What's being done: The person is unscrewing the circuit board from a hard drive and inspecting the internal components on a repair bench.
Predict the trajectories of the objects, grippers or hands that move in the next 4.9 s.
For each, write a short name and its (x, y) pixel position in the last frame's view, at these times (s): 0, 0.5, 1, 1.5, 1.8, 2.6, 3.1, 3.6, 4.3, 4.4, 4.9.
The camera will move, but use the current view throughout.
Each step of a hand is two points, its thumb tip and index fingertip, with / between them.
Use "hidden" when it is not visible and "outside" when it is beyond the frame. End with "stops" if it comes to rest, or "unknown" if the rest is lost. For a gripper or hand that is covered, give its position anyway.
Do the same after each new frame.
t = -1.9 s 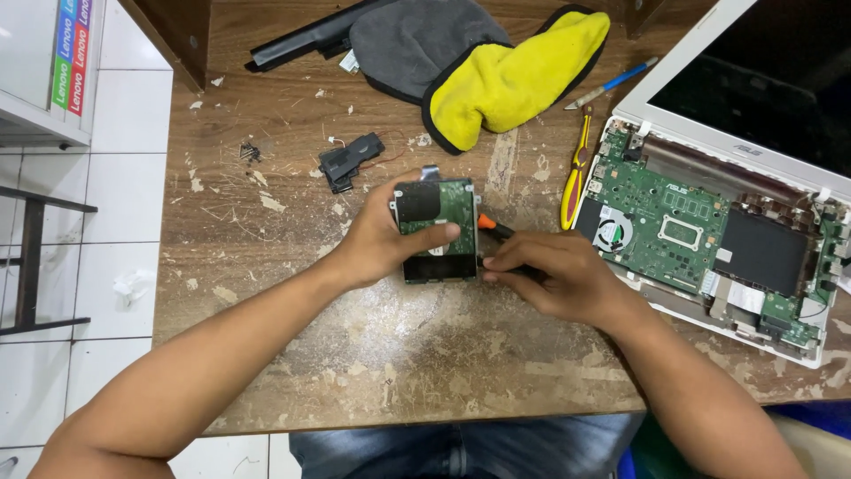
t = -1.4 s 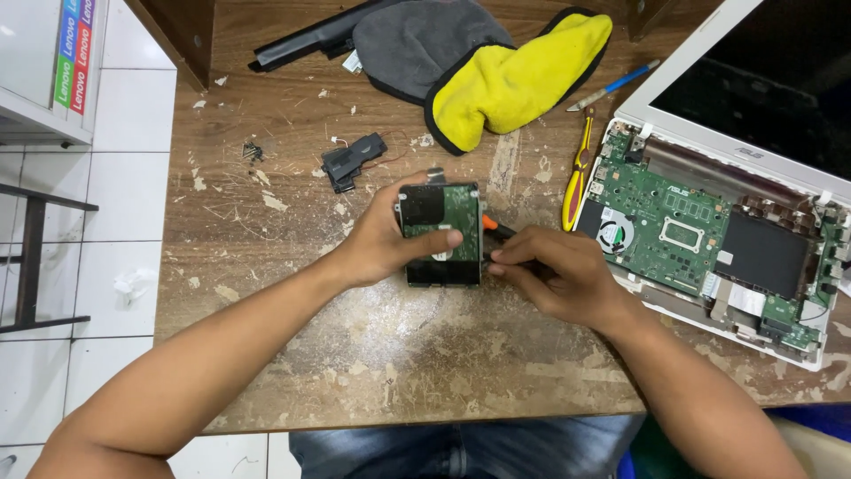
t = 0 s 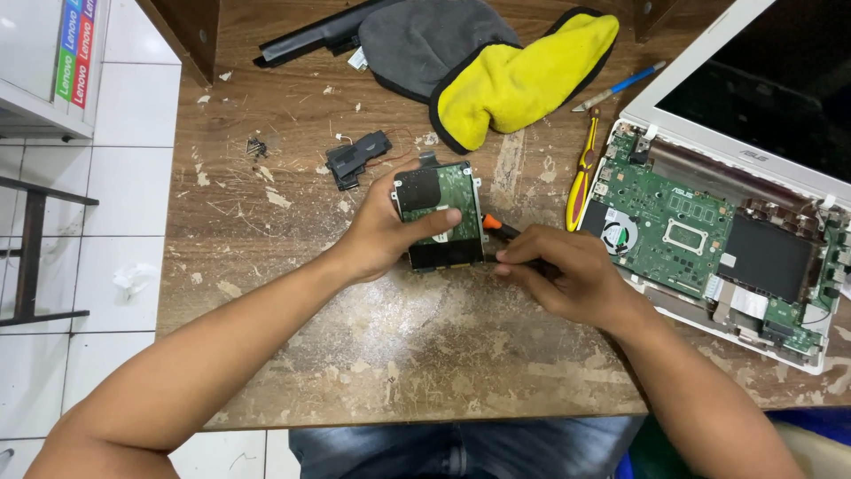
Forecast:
hard drive with green circuit board: (440, 217) (456, 260) (428, 199) (455, 262) (453, 249) (455, 254) (448, 242) (446, 239) (451, 249) (449, 246) (441, 224)
small black brush: (531, 265) (548, 248) (533, 264) (547, 246) (533, 259) (549, 240) (526, 269) (518, 284) (537, 255) (533, 257) (514, 285)
left hand: (458, 219)/(451, 184) (473, 275)/(484, 232) (430, 195)/(418, 164) (475, 273)/(471, 233) (473, 255)/(461, 219) (475, 265)/(464, 225) (470, 248)/(463, 212) (467, 243)/(460, 208) (470, 250)/(466, 221) (471, 248)/(464, 219) (460, 210)/(445, 187)
right hand: (501, 266)/(501, 261) (516, 242)/(516, 239) (502, 264)/(502, 259) (514, 241)/(517, 237) (498, 257)/(502, 256) (515, 234)/(522, 230) (487, 267)/(491, 264) (483, 284)/(486, 286) (500, 247)/(503, 245) (495, 248)/(498, 248) (479, 285)/(482, 290)

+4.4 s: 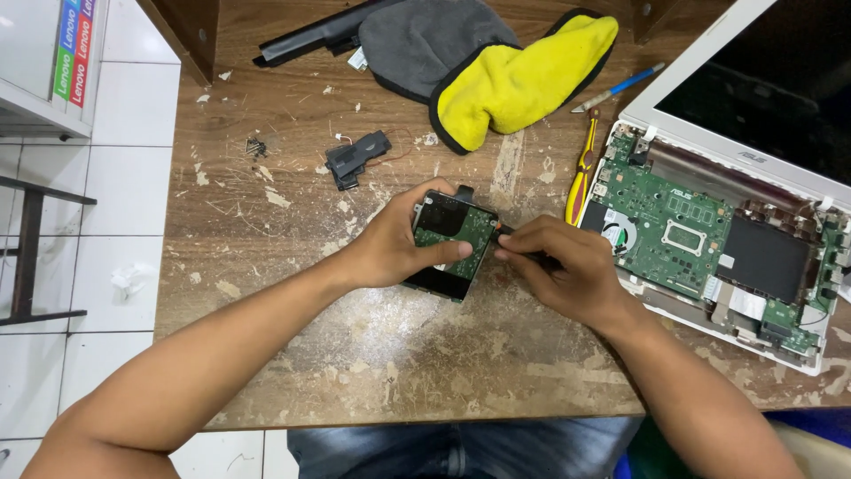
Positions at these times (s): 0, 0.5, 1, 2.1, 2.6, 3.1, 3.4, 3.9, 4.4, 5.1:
hard drive with green circuit board: (449, 246) (442, 224) (447, 231) (444, 227) (449, 246) (454, 247) (450, 238) (446, 219) (452, 242) (447, 216)
small black brush: (533, 257) (515, 285) (529, 273) (516, 293) (536, 257) (545, 251) (534, 260) (524, 289) (546, 251) (524, 278)
left hand: (472, 248)/(465, 219) (461, 210)/(446, 187) (468, 229)/(457, 196) (466, 222)/(451, 199) (460, 259)/(461, 210) (460, 251)/(472, 221) (460, 241)/(466, 207) (459, 215)/(456, 182) (466, 241)/(476, 208) (457, 207)/(455, 177)
right hand: (496, 248)/(498, 248) (480, 285)/(482, 289) (492, 272)/(493, 269) (484, 288)/(485, 295) (499, 252)/(499, 249) (508, 238)/(510, 236) (497, 250)/(501, 253) (493, 283)/(492, 290) (506, 240)/(508, 240) (487, 274)/(489, 278)

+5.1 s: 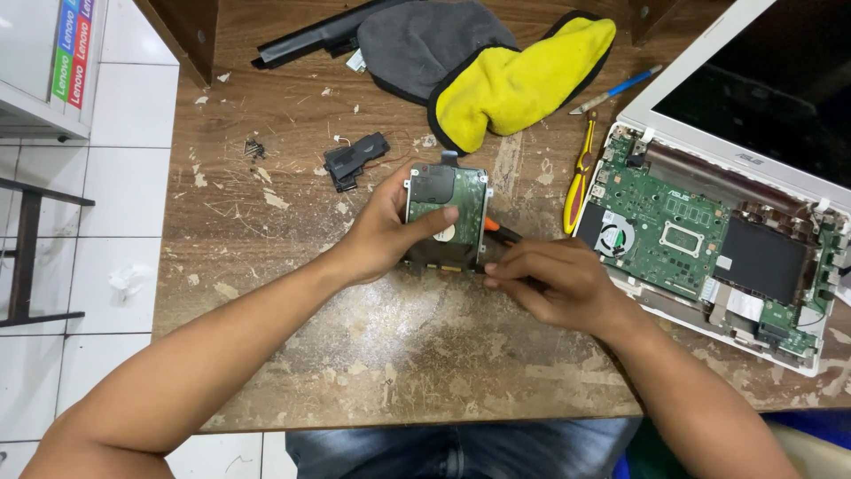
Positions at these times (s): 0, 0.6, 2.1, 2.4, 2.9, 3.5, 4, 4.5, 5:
hard drive with green circuit board: (445, 218) (451, 228) (458, 255) (455, 238) (444, 213) (461, 260) (461, 235) (462, 239) (456, 211)
small black brush: (523, 279) (524, 269) (551, 251) (566, 231) (527, 271) (560, 225) (517, 271) (559, 221) (518, 280)
left hand: (455, 209)/(453, 179) (465, 230)/(465, 193) (469, 263)/(479, 219) (469, 246)/(472, 200) (453, 220)/(449, 178) (464, 279)/(477, 233) (460, 248)/(472, 214) (460, 253)/(472, 221) (460, 225)/(462, 184)
right hand: (485, 276)/(487, 280) (485, 264)/(489, 266) (512, 239)/(514, 238) (537, 215)/(541, 215) (490, 265)/(490, 267) (529, 213)/(535, 211) (481, 263)/(476, 258) (527, 212)/(529, 204) (482, 276)/(479, 278)

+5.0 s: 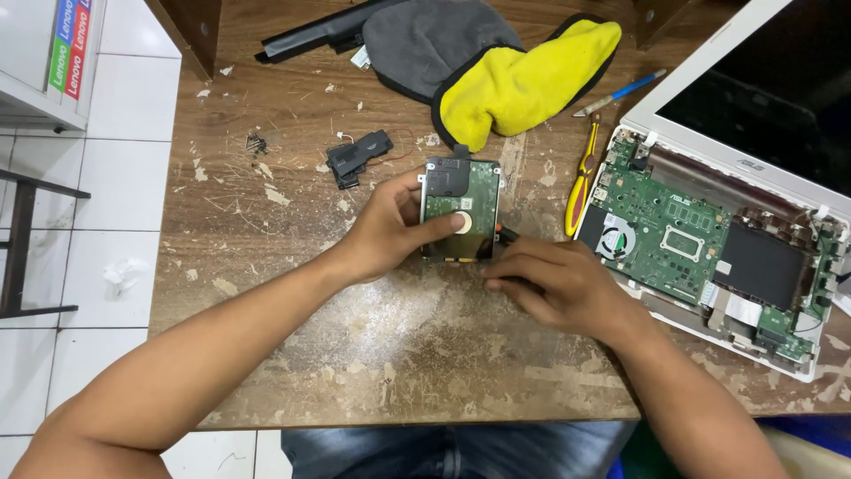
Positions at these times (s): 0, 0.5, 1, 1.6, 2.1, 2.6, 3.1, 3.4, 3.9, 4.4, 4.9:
hard drive with green circuit board: (460, 210) (471, 245) (468, 224) (477, 237) (478, 256) (477, 256) (474, 260) (471, 241) (484, 225) (477, 231) (473, 250)
small black brush: (521, 281) (568, 224) (568, 223) (559, 217) (545, 234) (545, 237) (538, 247) (540, 238) (535, 248) (525, 271) (520, 282)
left hand: (463, 225)/(466, 184) (471, 264)/(482, 231) (464, 228)/(473, 200) (469, 247)/(486, 210) (473, 263)/(487, 248) (474, 270)/(493, 240) (470, 268)/(491, 249) (470, 247)/(489, 215) (470, 244)/(486, 184) (457, 263)/(475, 195) (460, 284)/(481, 203)
right hand: (486, 276)/(482, 278) (539, 213)/(537, 208) (543, 207)/(539, 202) (535, 206)/(528, 199) (517, 224)/(510, 219) (513, 227)/(507, 220) (508, 238)/(502, 234) (511, 226)/(500, 221) (509, 233)/(499, 230) (495, 258)/(483, 255) (492, 274)/(479, 270)

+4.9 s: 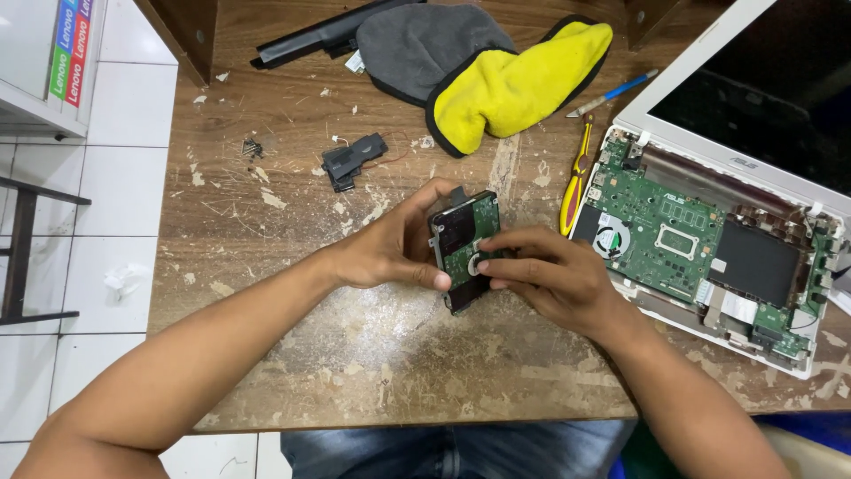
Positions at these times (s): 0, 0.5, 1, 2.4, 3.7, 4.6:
hard drive with green circuit board: (467, 250) (465, 237) (471, 266) (472, 270) (457, 231) (472, 265)
small black brush: (513, 281) (507, 303) (517, 287) (529, 272) (512, 295) (518, 283)
left hand: (454, 283)/(475, 203) (463, 268)/(475, 193) (465, 303)/(486, 218) (476, 292)/(482, 226) (464, 237)/(452, 189) (474, 294)/(475, 215)
right hand: (486, 274)/(472, 269) (484, 298)/(472, 296) (498, 284)/(484, 280) (506, 272)/(502, 258) (485, 296)/(476, 290) (489, 283)/(483, 276)

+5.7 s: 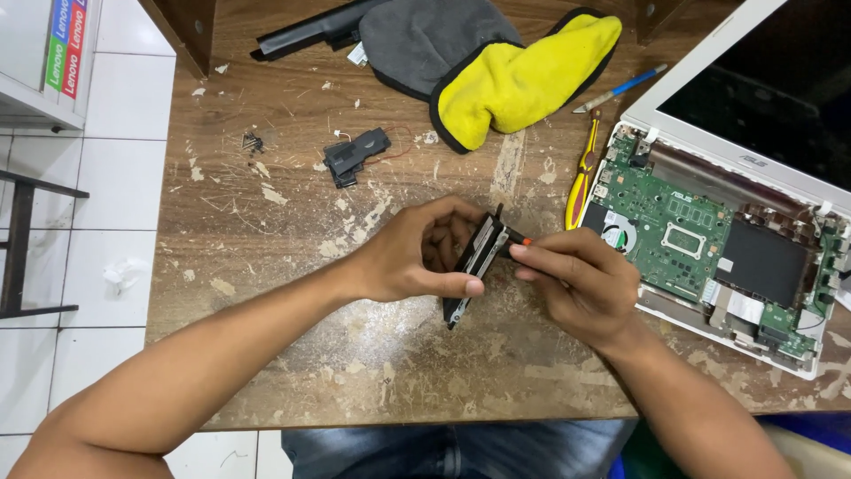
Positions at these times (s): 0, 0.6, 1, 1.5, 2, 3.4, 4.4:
hard drive with green circuit board: (476, 269) (477, 270) (476, 267) (475, 253) (468, 230) (477, 263) (455, 210)
small black brush: (541, 267) (536, 275) (537, 267) (521, 282) (523, 283) (538, 264) (524, 270)
left hand: (479, 290)/(484, 224) (480, 295)/(481, 226) (479, 289)/(478, 225) (480, 274)/(472, 209) (474, 244)/(460, 182) (481, 292)/(480, 210) (456, 222)/(439, 164)
right hand: (518, 260)/(516, 248) (510, 273)/(504, 261) (513, 262)/(507, 252) (493, 284)/(485, 273) (491, 284)/(482, 280) (514, 257)/(509, 247) (496, 269)/(489, 265)

